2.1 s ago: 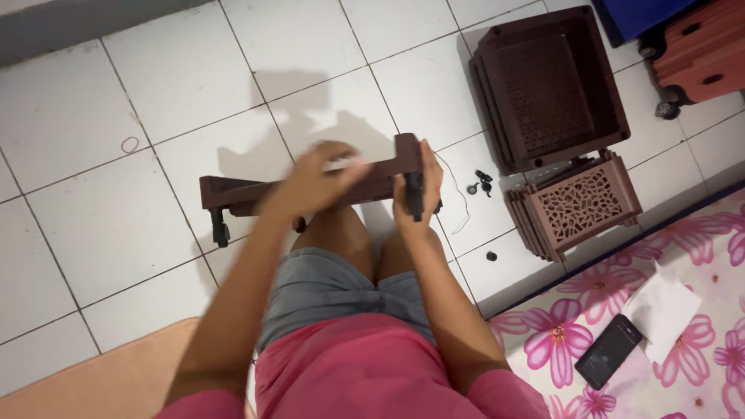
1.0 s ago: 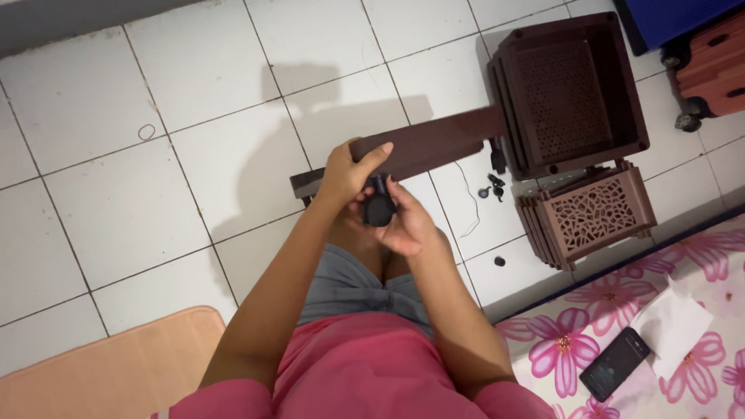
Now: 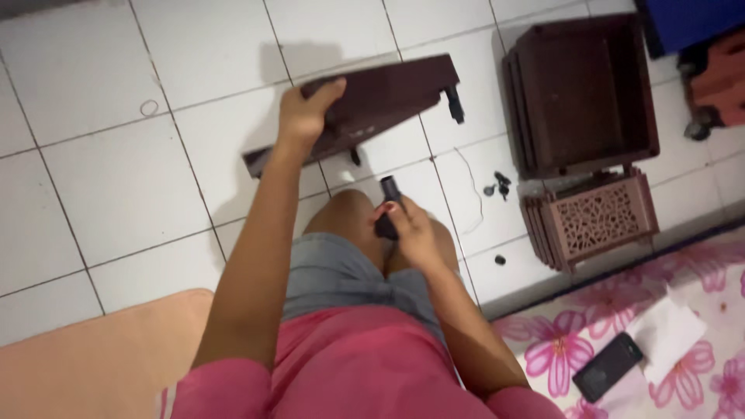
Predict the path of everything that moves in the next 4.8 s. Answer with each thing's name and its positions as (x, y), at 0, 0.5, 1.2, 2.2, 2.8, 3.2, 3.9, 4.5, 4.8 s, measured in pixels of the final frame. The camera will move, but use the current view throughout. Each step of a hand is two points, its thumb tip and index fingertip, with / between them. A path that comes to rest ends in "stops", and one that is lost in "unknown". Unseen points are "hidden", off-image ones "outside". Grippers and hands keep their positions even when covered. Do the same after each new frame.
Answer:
brown perforated plastic tray: (355, 114) (381, 130) (399, 146) (395, 139) (415, 158) (401, 149) (369, 142) (401, 149) (410, 143)
black caster wheel: (388, 215) (446, 190) (463, 218) hidden (481, 192) stops
black caster wheel: (455, 107) (481, 118) (516, 143) (483, 176) (407, 211) (373, 209) (405, 210) (470, 216) (469, 206)
left hand: (338, 87)/(337, 93) (328, 118)/(330, 117) (331, 129)/(329, 136) (304, 138)/(305, 119) (430, 148)/(403, 135) (388, 136)/(378, 135) (334, 110)/(327, 116) (355, 127)/(351, 125) (363, 127)/(357, 122)
right hand: (394, 208)/(381, 216) (455, 196)/(449, 186) (461, 214)/(459, 212) (489, 151)/(472, 163) (401, 188)/(397, 189) (375, 176)/(360, 188) (422, 197)/(400, 196) (474, 215)/(469, 214) (467, 211)/(464, 212)

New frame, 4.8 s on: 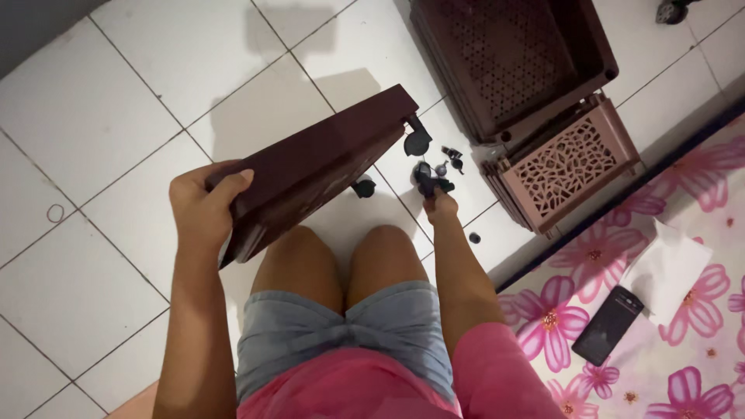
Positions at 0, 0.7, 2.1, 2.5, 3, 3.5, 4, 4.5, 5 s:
brown perforated plastic tray: (314, 169) (314, 166) (254, 224) (289, 210) (274, 211) (275, 213) (273, 208) (280, 198) (279, 199)
black caster wheel: (432, 185) hidden (421, 196) stops
left hand: (246, 175)/(243, 164) (234, 181)/(236, 169) (357, 190)/(306, 188) (320, 159)/(303, 178) (315, 161)/(296, 172) (311, 155)/(293, 175) (308, 151)/(292, 175) (312, 134)/(298, 157) (313, 131)/(297, 159)
right hand: (437, 183)/(434, 185) (439, 156)/(425, 157) (330, 226)/(338, 219) (309, 206)/(318, 218) (331, 204)/(304, 216) (330, 193)/(309, 210) (312, 200)/(299, 213) (309, 188)/(330, 187) (316, 178)/(322, 201)

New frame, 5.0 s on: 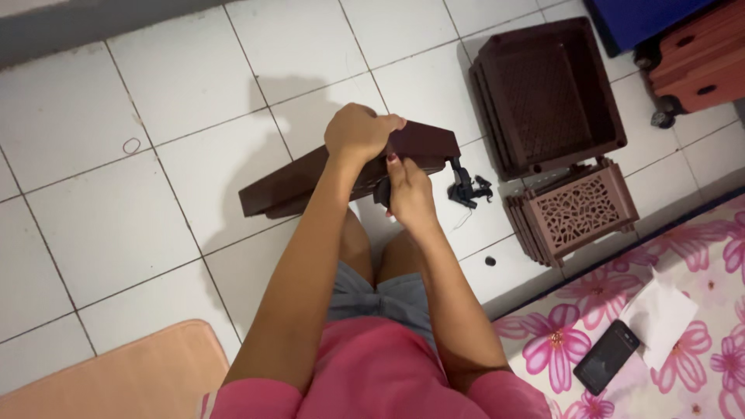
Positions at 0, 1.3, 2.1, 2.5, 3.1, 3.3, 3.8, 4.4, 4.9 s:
brown perforated plastic tray: (359, 172) (366, 176) (389, 181) (388, 176) (400, 168) (404, 145) (383, 108) (378, 81) (382, 87)
left hand: (401, 122)/(380, 143) (306, 154)/(314, 137) (387, 145)/(374, 154) (385, 144)/(372, 154) (347, 143)/(338, 154) (348, 152)/(334, 157) (365, 157)/(352, 147) (352, 138)/(344, 128) (354, 158)/(346, 149)
right hand: (393, 159)/(389, 182) (427, 195)/(419, 190) (376, 184)/(385, 194) (385, 177)/(370, 193) (447, 199)/(431, 196) (463, 188)/(449, 184) (447, 128)/(461, 128) (435, 115)/(457, 103) (440, 127)/(461, 111)

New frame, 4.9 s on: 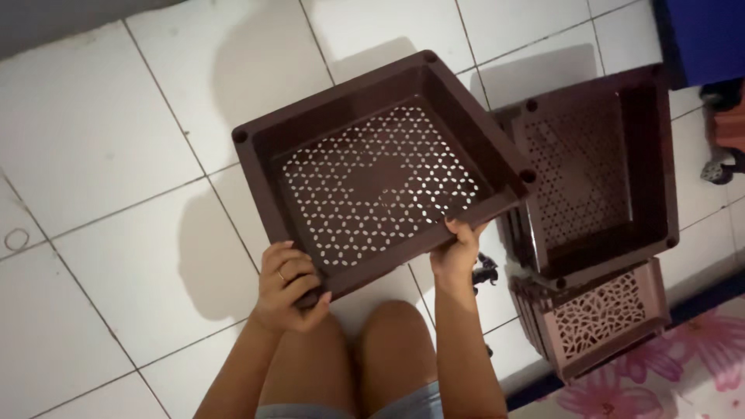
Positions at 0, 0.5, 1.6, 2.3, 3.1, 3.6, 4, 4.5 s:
brown perforated plastic tray: (378, 178) (406, 253) (443, 356) (470, 399) (465, 389) outside outside outside
left hand: (330, 294)/(318, 287) (327, 391)/(326, 376) outside outside/(337, 408) outside/(381, 399) outside outside/(342, 417) outside/(314, 415)
right hand: (453, 229)/(483, 199) (486, 331)/(489, 291) outside outside outside (518, 382)/(555, 349) (377, 402)/(402, 358) outside/(416, 349)

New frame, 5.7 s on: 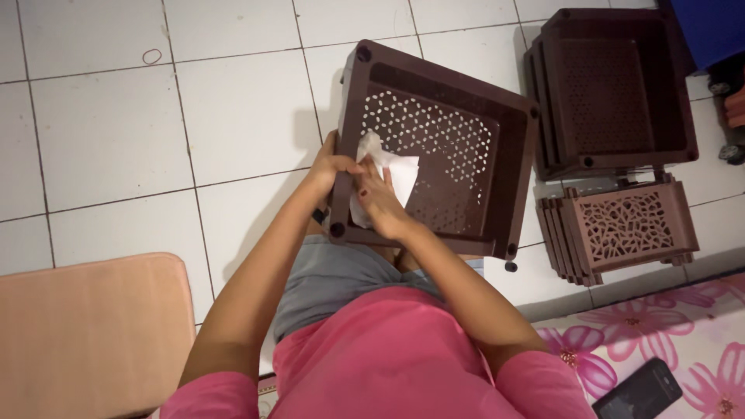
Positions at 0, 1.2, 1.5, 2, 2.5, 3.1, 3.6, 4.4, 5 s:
brown perforated plastic tray: (431, 165) (418, 170) (420, 174) (432, 172) (432, 176) (440, 176) (443, 181) (440, 171) (449, 148)
white tissue: (390, 175) (428, 185) (466, 161) (400, 148) (441, 50) (531, 89) (403, 50) (470, 79) (371, 131)
left hand: (356, 167)/(344, 128) (333, 206)/(329, 148) (340, 209)/(329, 155) (354, 209)/(345, 155) (367, 209)/(347, 150) (366, 218)/(355, 154) (372, 217)/(347, 160) (380, 199)/(360, 144) (329, 129)/(380, 118)
right hand: (363, 194)/(358, 166) (410, 215)/(409, 187) (434, 174)/(457, 152) (371, 186)/(368, 166) (438, 106)/(457, 54) (516, 116)/(534, 88) (390, 114)/(400, 71) (488, 97)/(488, 69) (373, 173)/(398, 134)

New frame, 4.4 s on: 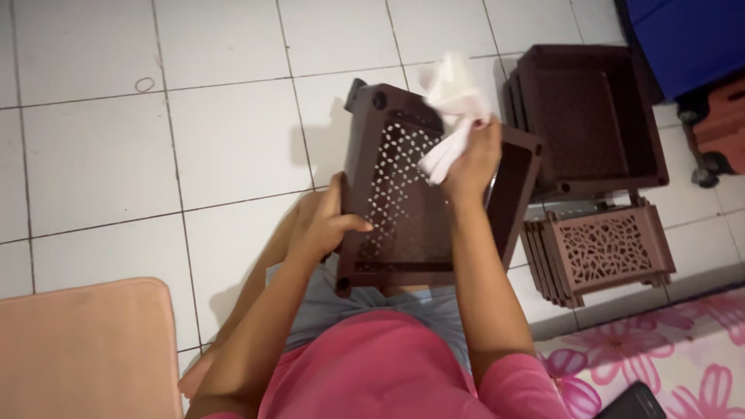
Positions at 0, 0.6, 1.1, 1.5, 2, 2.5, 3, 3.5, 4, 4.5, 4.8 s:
brown perforated plastic tray: (427, 196) (435, 173) (435, 180) (439, 181) (437, 186) (424, 195) (414, 189) (419, 195) (413, 193) (416, 192) (408, 190)
white tissue: (452, 111) (360, 159) (361, 167) (376, 142) (421, 158) (441, 158) (480, 166) (490, 170) (473, 216) (462, 241) (441, 239)
left hand: (368, 224)/(349, 170) (318, 156)/(368, 144) (360, 180)/(359, 161) (389, 211)/(354, 164) (384, 217)/(352, 153) (362, 223)/(333, 169) (363, 220)/(343, 164) (367, 227)/(338, 171) (356, 230)/(332, 175) (364, 236)/(332, 179) (356, 232)/(325, 178)
right hand: (471, 125)/(470, 99) (361, 200)/(386, 161) (369, 204)/(389, 161) (388, 176)/(377, 164) (384, 170)/(387, 140) (401, 165)/(405, 134) (452, 158)/(467, 136) (468, 172)/(481, 156) (448, 225)/(459, 215) (438, 250)/(445, 248) (414, 252)/(425, 246)

